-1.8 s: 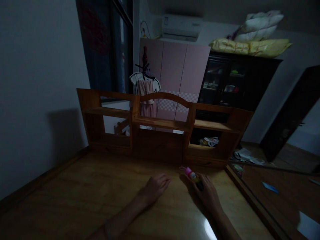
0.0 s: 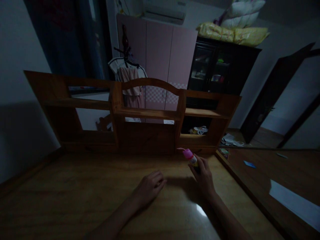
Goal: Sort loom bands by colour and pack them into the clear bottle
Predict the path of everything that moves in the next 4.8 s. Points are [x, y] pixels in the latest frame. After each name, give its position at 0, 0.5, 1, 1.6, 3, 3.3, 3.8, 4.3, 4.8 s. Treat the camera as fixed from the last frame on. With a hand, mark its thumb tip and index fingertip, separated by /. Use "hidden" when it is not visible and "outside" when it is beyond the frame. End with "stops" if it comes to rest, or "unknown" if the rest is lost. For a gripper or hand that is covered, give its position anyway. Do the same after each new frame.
clear bottle of colourful loom bands: [197, 165] [185, 175] [182, 177] [182, 176] [181, 177] [181, 177] [181, 177] [183, 177] [192, 167]
pink bottle cap with loop: [188, 154] [172, 168] [169, 173] [169, 172] [168, 173] [167, 174] [167, 174] [168, 173] [182, 155]
left hand: [165, 181]/[163, 185] [163, 175]/[165, 169] [160, 173]/[162, 171] [161, 175]/[165, 172] [164, 176]/[167, 168] [164, 176]/[166, 170] [166, 179]/[166, 170] [166, 178]/[163, 175] [163, 177]/[163, 176]
right hand: [192, 165]/[195, 155] [181, 177]/[180, 163] [179, 180]/[176, 166] [179, 180]/[176, 166] [180, 181]/[176, 168] [180, 181]/[176, 168] [181, 181]/[177, 168] [181, 180]/[178, 167] [188, 168]/[190, 161]

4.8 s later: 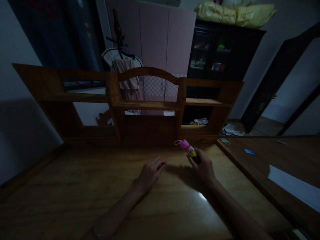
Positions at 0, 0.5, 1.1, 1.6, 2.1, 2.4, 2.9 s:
pink bottle cap with loop: [184, 145] [193, 140] stops
right hand: [190, 157]/[192, 150] [195, 153]/[196, 151] stops

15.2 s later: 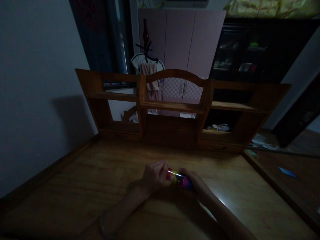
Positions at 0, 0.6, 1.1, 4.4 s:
clear bottle of colourful loom bands: [180, 180] [178, 175] [186, 171] [181, 165]
pink bottle cap with loop: hidden [162, 171] [168, 165] [73, 185]
left hand: [166, 164]/[165, 172] [165, 156]/[167, 172] [167, 158]/[171, 161] [98, 149]/[94, 144]
right hand: [180, 168]/[179, 179] [179, 175]/[178, 173] [187, 164]/[186, 170] [183, 158]/[181, 165]

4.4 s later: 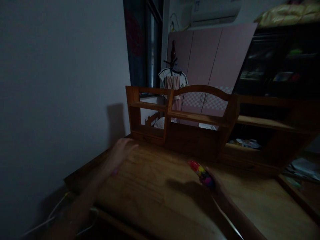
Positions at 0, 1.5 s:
clear bottle of colourful loom bands: [202, 174] [143, 136]
right hand: [205, 168]/[202, 174] [142, 132]/[145, 123]

